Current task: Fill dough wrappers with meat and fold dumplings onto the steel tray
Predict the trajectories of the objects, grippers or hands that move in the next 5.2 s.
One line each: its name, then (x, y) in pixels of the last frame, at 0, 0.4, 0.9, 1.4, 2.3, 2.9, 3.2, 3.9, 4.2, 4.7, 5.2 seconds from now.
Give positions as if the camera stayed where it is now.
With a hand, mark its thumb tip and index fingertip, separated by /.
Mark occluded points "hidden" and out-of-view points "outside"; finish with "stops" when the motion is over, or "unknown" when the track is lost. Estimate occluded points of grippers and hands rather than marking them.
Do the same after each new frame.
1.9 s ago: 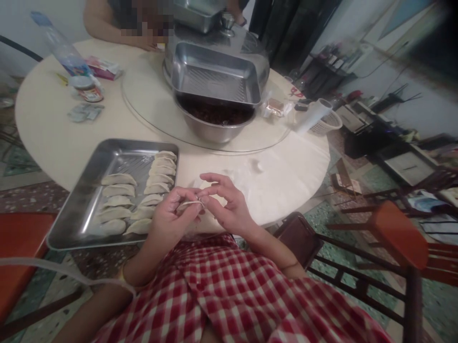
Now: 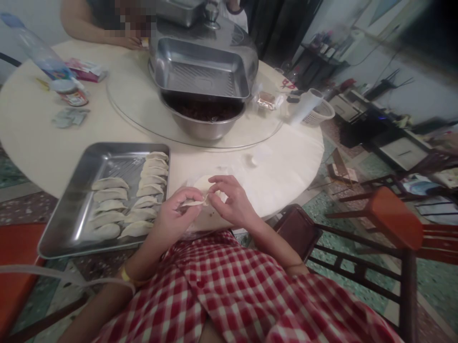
folded dumpling: (194, 203) (196, 200) (195, 199) (195, 196) (200, 204) (194, 214) (191, 217) (188, 228) (182, 229) (108, 173) (117, 174)
left hand: (201, 204)/(203, 202) (204, 201)/(202, 199) (206, 195)/(203, 196) (203, 191)/(198, 192) (201, 201)/(200, 189) (201, 218)/(198, 182) (183, 196)/(195, 181) (167, 193)/(200, 185) (174, 206)/(197, 195) (117, 164)/(124, 164) (127, 166)/(133, 170)
right hand: (210, 195)/(207, 198) (209, 198)/(206, 200) (209, 200)/(206, 198) (210, 203)/(212, 187) (203, 201)/(197, 191) (194, 208)/(186, 198) (194, 210)/(186, 201) (184, 230)/(179, 223) (188, 221)/(179, 206) (209, 174)/(204, 170) (217, 169)/(212, 165)

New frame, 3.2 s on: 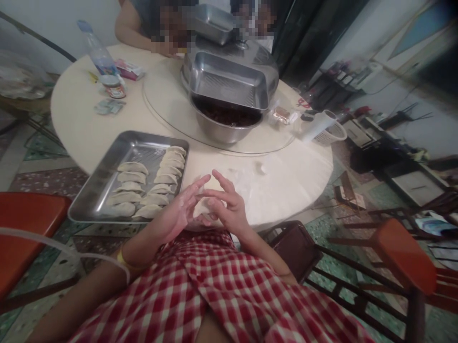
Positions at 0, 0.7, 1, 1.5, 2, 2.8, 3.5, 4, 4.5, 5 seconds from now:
folded dumpling: (203, 207) (198, 216) (192, 216) (135, 156) (141, 158) stops
left hand: (201, 185)/(210, 176) (189, 179)/(213, 180) (192, 191)/(210, 188) (145, 150)/(149, 152) (151, 154)/(154, 159) (151, 159)/(154, 163) (130, 160)/(128, 162) (128, 155)/(127, 155) (130, 154)/(129, 158) (131, 155)/(132, 156)
right hand: (206, 200)/(201, 192) (195, 217)/(191, 210) (200, 209)/(194, 194) (222, 172)/(219, 167) (230, 169)/(226, 165) (228, 170)/(225, 166) stops

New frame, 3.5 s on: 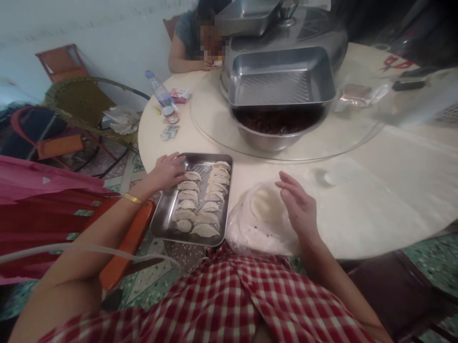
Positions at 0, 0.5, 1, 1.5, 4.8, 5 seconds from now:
right hand: (281, 191)/(276, 185) (281, 191)/(276, 185) (281, 191)/(276, 185) (280, 191)/(275, 186) (268, 216)/(266, 213) (265, 217)/(264, 211)

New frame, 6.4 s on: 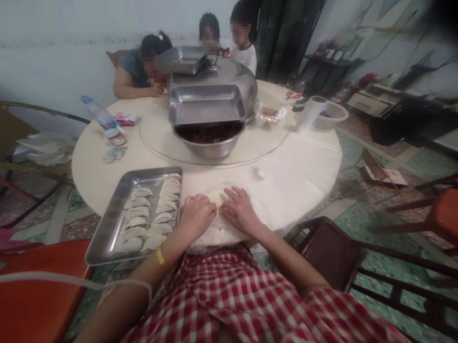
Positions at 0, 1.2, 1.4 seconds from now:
left hand: (214, 210)/(213, 213) (212, 200)/(211, 204) (211, 198)/(209, 198)
right hand: (223, 210)/(221, 208) (218, 206)/(217, 206) (216, 195)/(216, 196)

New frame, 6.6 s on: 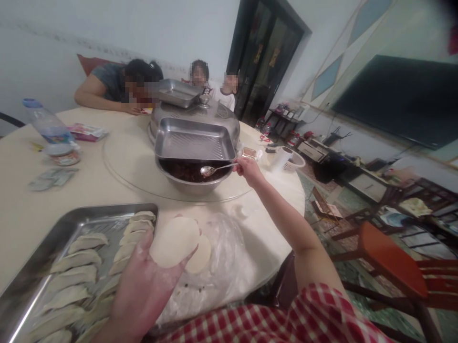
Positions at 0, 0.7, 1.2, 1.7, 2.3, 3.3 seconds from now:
metal spoon: (218, 169) (215, 169) (211, 166) (210, 170) (210, 165) (200, 223)
portion of meat filling: hidden hidden hidden hidden (195, 170) (166, 247)
right hand: (235, 157)/(233, 164) (219, 160)/(216, 165) (227, 154)/(224, 159) (214, 159)/(213, 165) (229, 151)/(228, 155) (243, 219)/(229, 224)

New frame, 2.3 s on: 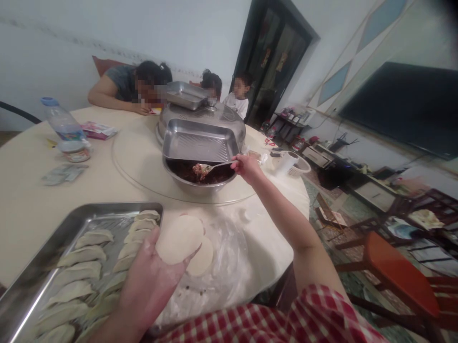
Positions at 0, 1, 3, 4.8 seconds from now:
metal spoon: (216, 167) (207, 226) (217, 174) (215, 174)
portion of meat filling: (201, 171) (172, 248) (175, 237) hidden
left hand: (162, 231)/(176, 213) (155, 231)/(177, 221) (152, 229)/(169, 217) unknown
right hand: (235, 154)/(234, 158) (250, 224)/(235, 228) (218, 170)/(218, 177) (223, 162)/(220, 168)

